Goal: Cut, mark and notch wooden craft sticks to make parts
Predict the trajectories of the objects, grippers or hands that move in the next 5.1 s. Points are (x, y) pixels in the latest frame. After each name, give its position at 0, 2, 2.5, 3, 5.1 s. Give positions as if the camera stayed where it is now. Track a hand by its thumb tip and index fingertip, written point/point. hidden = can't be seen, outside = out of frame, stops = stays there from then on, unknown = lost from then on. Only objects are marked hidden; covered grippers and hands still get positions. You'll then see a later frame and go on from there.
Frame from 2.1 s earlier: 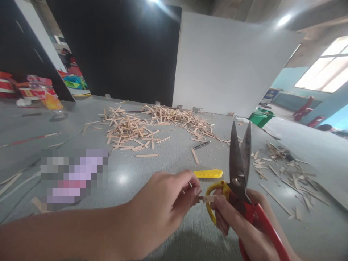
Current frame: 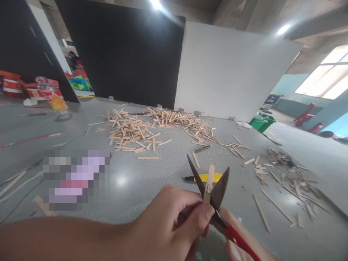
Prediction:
scissors with red and yellow handles: (213, 214) hidden (220, 225) (222, 230) hidden
notched wooden craft stick: (209, 190) (213, 209) (213, 207) (218, 216) (214, 215)
left hand: (228, 213)/(198, 239) (239, 238)/outside (231, 227)/outside (238, 240)/outside (234, 239)/outside

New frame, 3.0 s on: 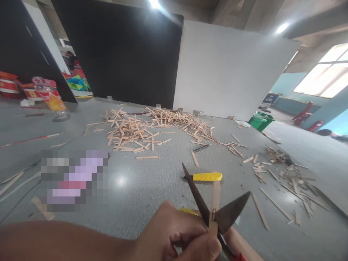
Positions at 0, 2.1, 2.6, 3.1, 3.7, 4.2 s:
scissors with red and yellow handles: (219, 228) hidden hidden (213, 217) (215, 207) (218, 194)
notched wooden craft stick: (214, 214) (210, 214) (210, 211) (207, 199) (205, 191) (195, 168)
left hand: (232, 237)/outside (229, 236)/outside (234, 244)/outside (219, 217)/(211, 254) (215, 211)/(208, 247) (204, 186)/(199, 220)

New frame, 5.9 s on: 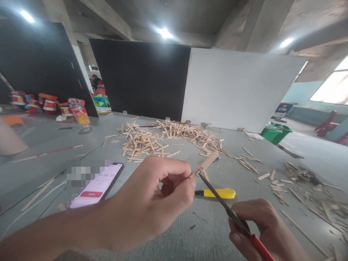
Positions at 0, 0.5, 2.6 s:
left hand: (196, 179)/(182, 205) (198, 180)/(178, 205) (206, 173)/(206, 174)
right hand: (230, 231)/(231, 218) (229, 230)/(232, 221) (222, 218)/(241, 248)

